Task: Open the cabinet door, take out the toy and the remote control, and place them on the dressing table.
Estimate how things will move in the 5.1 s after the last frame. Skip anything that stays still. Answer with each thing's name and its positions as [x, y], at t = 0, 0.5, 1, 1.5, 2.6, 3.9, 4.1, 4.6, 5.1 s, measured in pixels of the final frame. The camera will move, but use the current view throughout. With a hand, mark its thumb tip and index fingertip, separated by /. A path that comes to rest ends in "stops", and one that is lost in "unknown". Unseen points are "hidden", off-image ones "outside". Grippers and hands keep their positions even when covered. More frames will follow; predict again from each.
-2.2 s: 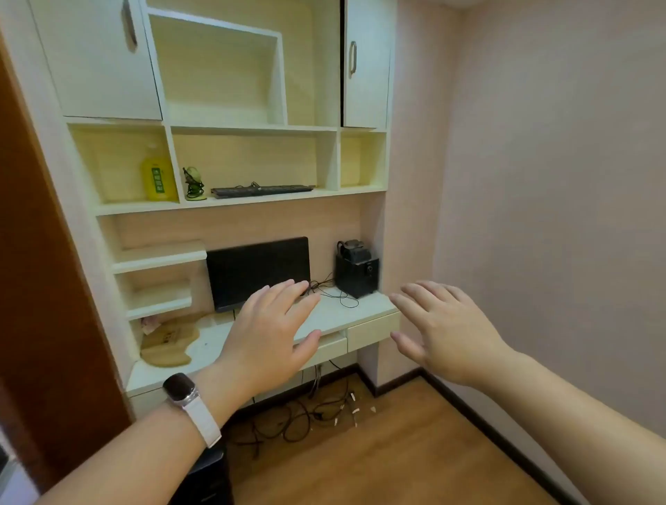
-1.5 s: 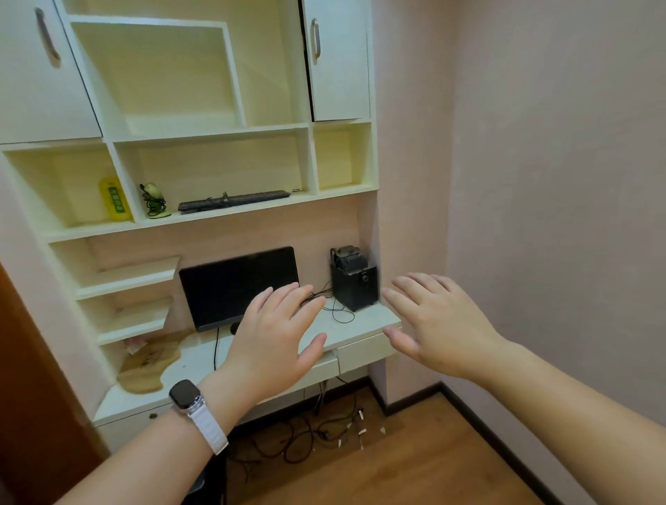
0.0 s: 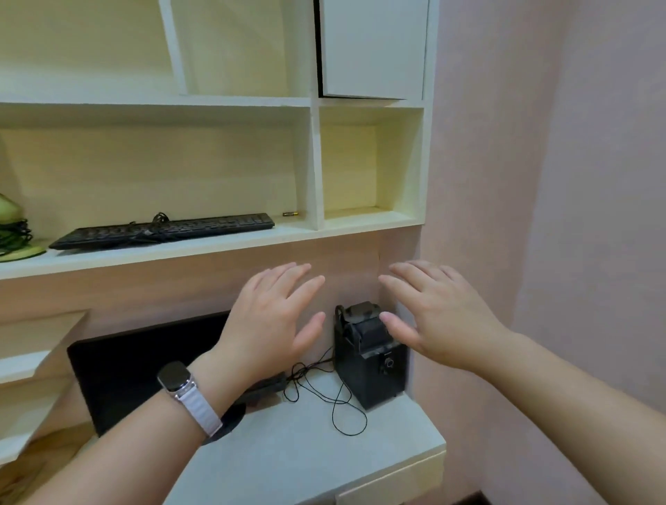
white cabinet door: [375, 47] [375, 47] [375, 47] [360, 21] outside outside stops
white and purple toy bubble gun: hidden hidden hidden hidden [351, 69] [351, 69] [351, 69] [359, 71] [364, 62]
left hand: [318, 314]/[314, 283] [357, 208]/[347, 188] [317, 116]/[310, 89] [314, 117]/[313, 89] [324, 133]/[314, 96] [357, 89]/[347, 67] [371, 64]/[364, 33] [362, 81]/[359, 55] [360, 69]/[358, 44]
right hand: [387, 314]/[390, 284] [408, 207]/[403, 189] [350, 121]/[348, 95] [323, 94]/[322, 68] [406, 68]/[409, 49] [417, 83]/[417, 75] [392, 65]/[392, 45] [377, 58]/[379, 63] [394, 57]/[389, 55]

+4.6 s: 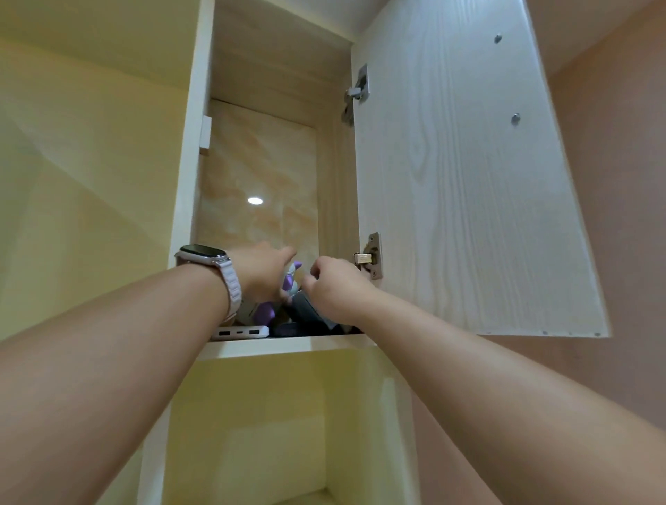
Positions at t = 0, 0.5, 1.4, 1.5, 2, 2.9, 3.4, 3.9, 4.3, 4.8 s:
white and purple toy bubble gun: [284, 285] [289, 276] [311, 242] [306, 256] [251, 337] hidden hidden hidden hidden hidden
black remote control: [318, 281] [317, 277] [379, 358] [378, 368] [424, 467] hidden hidden hidden hidden hidden
left hand: [290, 299]/[287, 264] [284, 284]/[281, 253] [316, 288]/[292, 211] [315, 305]/[282, 224] [287, 384]/[220, 282] unknown
right hand: [310, 272]/[315, 276] [335, 272]/[328, 269] [376, 393]/[371, 352] [375, 403]/[372, 359] outside/[421, 453] unknown

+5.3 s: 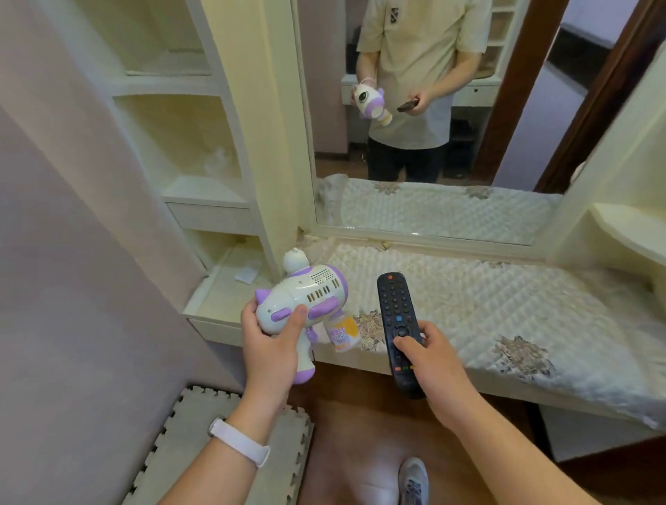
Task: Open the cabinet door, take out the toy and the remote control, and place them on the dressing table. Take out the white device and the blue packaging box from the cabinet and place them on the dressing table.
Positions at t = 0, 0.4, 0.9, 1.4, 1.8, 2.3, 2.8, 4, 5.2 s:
white and purple toy bubble gun: [303, 300] [362, 244] [354, 227] [330, 219] [322, 220] [322, 231] [333, 232] hidden hidden
black remote control: [402, 332] [434, 266] [412, 259] [382, 258] [369, 257] [359, 257] [370, 246] hidden hidden
left hand: [301, 306]/[270, 291] [352, 258]/[325, 250] [348, 240]/[324, 239] [334, 236]/[312, 234] [326, 240]/[308, 241] [326, 253]/[314, 254] [338, 267]/[323, 265] outside unknown
right hand: [396, 334]/[397, 326] [429, 270]/[428, 264] [411, 264]/[410, 260] [381, 264]/[384, 262] [367, 264]/[372, 262] [362, 262]/[363, 263] [373, 259]/[370, 254] outside unknown

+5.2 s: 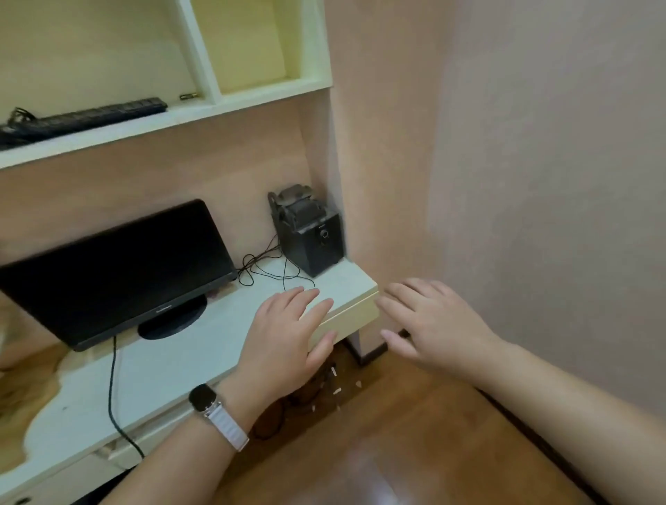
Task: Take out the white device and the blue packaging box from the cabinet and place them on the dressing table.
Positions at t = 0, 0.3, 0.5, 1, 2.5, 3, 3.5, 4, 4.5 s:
left hand: [329, 332]/[325, 305] [310, 267]/[304, 248] [284, 232]/[278, 215] [230, 134]/[228, 121] outside outside outside outside outside
right hand: [386, 332]/[387, 305] [357, 258]/[355, 237] [333, 225]/[331, 208] [265, 136]/[268, 118] outside outside outside outside outside

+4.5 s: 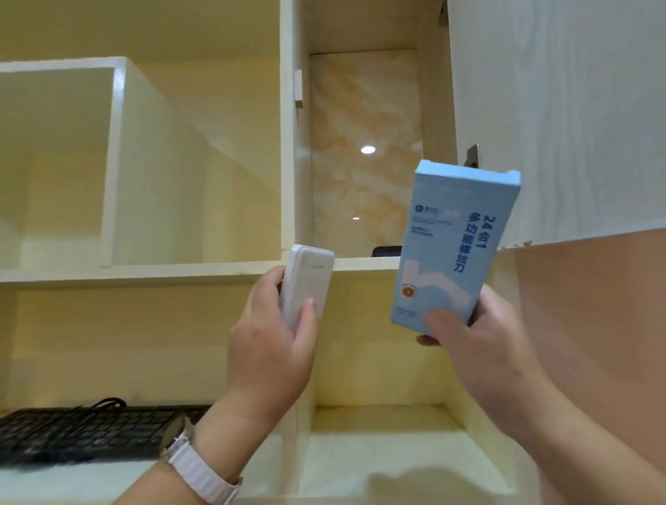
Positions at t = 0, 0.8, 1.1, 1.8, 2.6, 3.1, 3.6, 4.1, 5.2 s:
white power bank: [307, 288] outside outside hidden hidden hidden hidden hidden hidden
blue packaging box: [455, 250] outside hidden hidden hidden hidden hidden hidden hidden
left hand: [311, 301]/[293, 269] outside outside unknown
right hand: [426, 317]/[412, 293] outside unknown

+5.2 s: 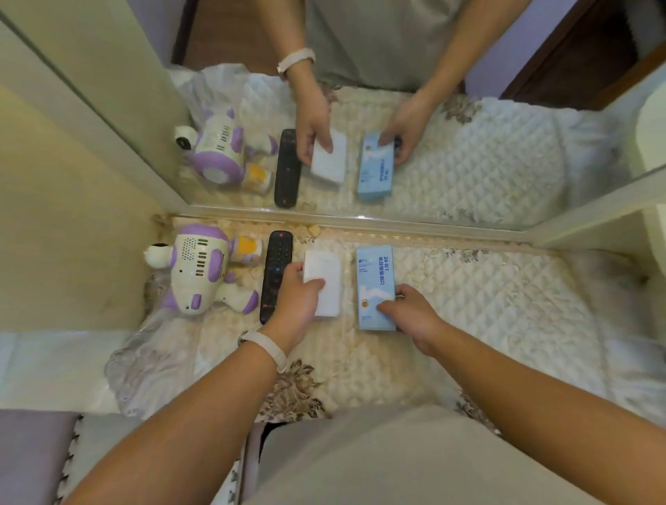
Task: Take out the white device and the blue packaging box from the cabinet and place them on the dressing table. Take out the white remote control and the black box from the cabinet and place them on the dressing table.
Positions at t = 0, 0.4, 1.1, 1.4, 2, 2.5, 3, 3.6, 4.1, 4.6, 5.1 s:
blue packaging box: [376, 287] [366, 277] [371, 277] [371, 277] [371, 277] hidden hidden hidden hidden hidden hidden
left hand: [318, 280]/[309, 267] [316, 275]/[311, 261] [324, 304]/[312, 272] [344, 361]/[328, 332] outside unknown
right hand: [381, 305]/[384, 296] [370, 290]/[375, 283] [391, 297]/[390, 273] [398, 334]/[390, 302] outside outside unknown

